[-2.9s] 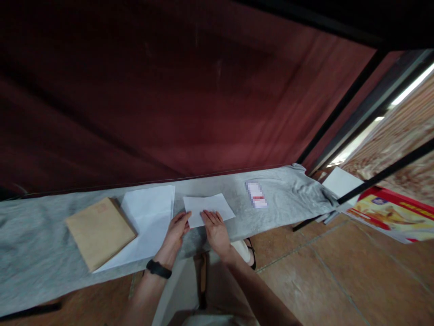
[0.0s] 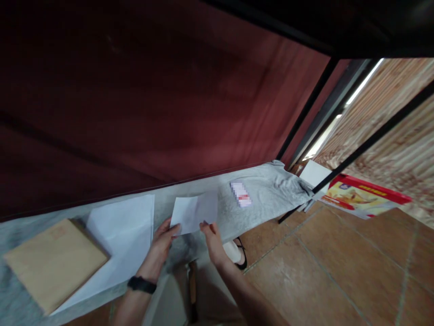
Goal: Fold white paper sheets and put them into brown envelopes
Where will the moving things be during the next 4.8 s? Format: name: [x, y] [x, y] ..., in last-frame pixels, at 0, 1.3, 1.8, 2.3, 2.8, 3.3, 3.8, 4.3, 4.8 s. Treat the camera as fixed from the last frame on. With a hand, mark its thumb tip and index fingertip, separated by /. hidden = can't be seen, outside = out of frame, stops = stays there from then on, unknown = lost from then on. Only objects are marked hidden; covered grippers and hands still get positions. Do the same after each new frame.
folded white paper sheet: [194, 213] [194, 220] [189, 226] [187, 223] [188, 223] [188, 225] [187, 220] [188, 217] [187, 215]
left hand: [182, 227]/[178, 218] [179, 211]/[180, 205] [177, 213]/[179, 208] [178, 217]/[180, 209] [174, 255]/[184, 246] [173, 254]/[181, 244] [175, 238]/[175, 242] [173, 227]/[174, 231] [174, 221]/[172, 227]
right hand: [203, 224]/[200, 219] [213, 245]/[201, 233] [204, 252]/[195, 237] [196, 246]/[187, 242] [205, 242]/[196, 239] [210, 237]/[202, 235] [205, 226]/[206, 230] [205, 218]/[205, 223] [204, 214]/[206, 218]

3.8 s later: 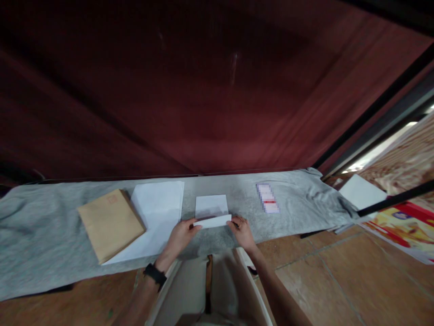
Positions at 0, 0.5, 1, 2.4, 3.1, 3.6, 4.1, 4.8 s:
folded white paper sheet: [212, 212] [212, 209] [212, 208] stops
left hand: [200, 227]/[198, 230] [198, 215]/[198, 220] [199, 210]/[197, 215] [199, 203]/[196, 205] [215, 214]/[212, 204] [212, 215]/[209, 203] [209, 216]/[210, 204] [216, 220]/[216, 209]
right hand: [228, 222]/[228, 226] [228, 214]/[227, 219] [228, 210]/[228, 214] [212, 213]/[214, 202] [215, 215]/[213, 203] [219, 213]/[221, 202] [212, 216]/[212, 205] [222, 216]/[224, 205]

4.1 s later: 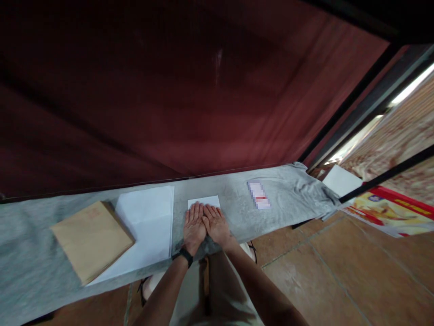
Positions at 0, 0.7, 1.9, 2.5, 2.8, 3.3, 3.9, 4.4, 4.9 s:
folded white paper sheet: [204, 206] [203, 208] [199, 209] [202, 212] [201, 215] [202, 213] [203, 212] [204, 211] [204, 208]
left hand: [202, 219]/[202, 207] [209, 222]/[209, 211] [201, 216]/[198, 217] [191, 222]/[185, 216] [193, 225]/[190, 217] [194, 226]/[193, 220] [205, 222]/[203, 214] [202, 223]/[201, 208] [202, 226]/[202, 207]
right hand: [205, 218]/[204, 208] [215, 218]/[216, 206] [216, 213]/[219, 203] [218, 216]/[218, 204] [218, 218]/[216, 206] [202, 224]/[200, 215] [208, 222]/[207, 211] [209, 221]/[213, 207] [209, 220]/[211, 205]

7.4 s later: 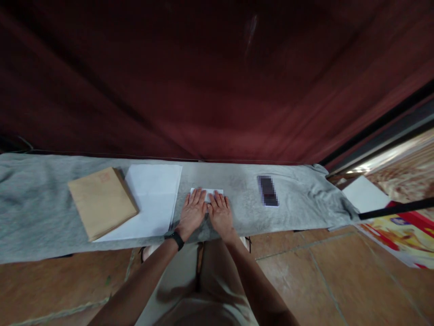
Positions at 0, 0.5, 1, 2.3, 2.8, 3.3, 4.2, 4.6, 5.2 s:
left hand: [204, 205]/[205, 193] [203, 205]/[198, 192] [213, 213]/[213, 199] [203, 216]/[197, 201] [200, 215]/[197, 203] [194, 216]/[201, 209] [201, 208]/[201, 200] stops
right hand: [210, 206]/[210, 196] [219, 204]/[221, 193] [221, 204]/[222, 193] [218, 208]/[222, 196] [207, 216]/[208, 203] [207, 215]/[208, 203] [217, 201]/[211, 200] [222, 203]/[223, 191] [207, 209]/[207, 198]

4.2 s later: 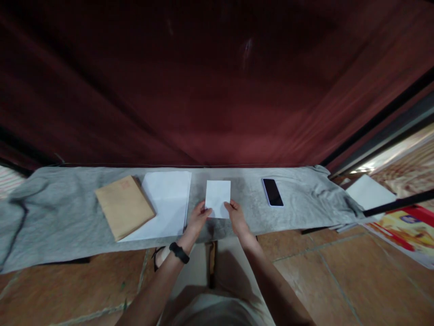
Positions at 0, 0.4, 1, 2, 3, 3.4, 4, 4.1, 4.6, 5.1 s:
folded white paper sheet: [218, 198] [218, 201] [218, 199] [218, 201] [218, 199] [218, 201] [219, 202] [219, 202] [220, 205] [230, 200]
left hand: [212, 209]/[211, 202] [210, 211]/[209, 202] [211, 212]/[209, 205] [218, 214]/[222, 204] [215, 215]/[220, 205] [213, 215]/[218, 203] [209, 212]/[210, 200] [208, 210]/[210, 197] [208, 211]/[212, 199] [179, 210]/[179, 199]
right hand: [225, 202]/[220, 202] [230, 205]/[230, 194] [216, 210]/[216, 200] [227, 212]/[227, 201] [222, 202]/[219, 195] [223, 205]/[223, 196] [228, 202]/[227, 194] [227, 197]/[226, 189] [228, 195]/[227, 191] [244, 200]/[242, 200]

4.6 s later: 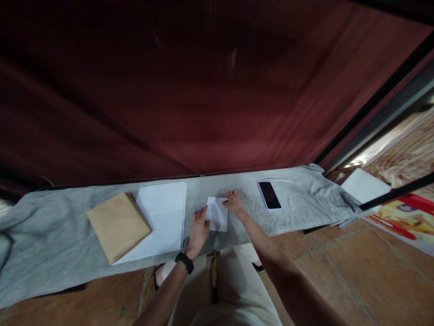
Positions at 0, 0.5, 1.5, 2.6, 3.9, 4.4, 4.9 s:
folded white paper sheet: [217, 214] [227, 208] [227, 210] [231, 210] stops
brown envelope: [117, 225] [117, 225] [91, 232] [182, 220] [202, 248] [212, 265] [218, 273]
left hand: [206, 221]/[209, 208] [176, 223]/[175, 212] [92, 242]/[85, 250] [193, 243]/[185, 239] [199, 260]/[199, 233] [213, 275]/[222, 250] [208, 287]/[229, 264]
right hand: [226, 202]/[225, 198] [241, 205]/[240, 206] [243, 215]/[244, 205] [210, 230]/[207, 228] [232, 238]/[226, 232] [236, 269]/[232, 268] [237, 305]/[228, 277]

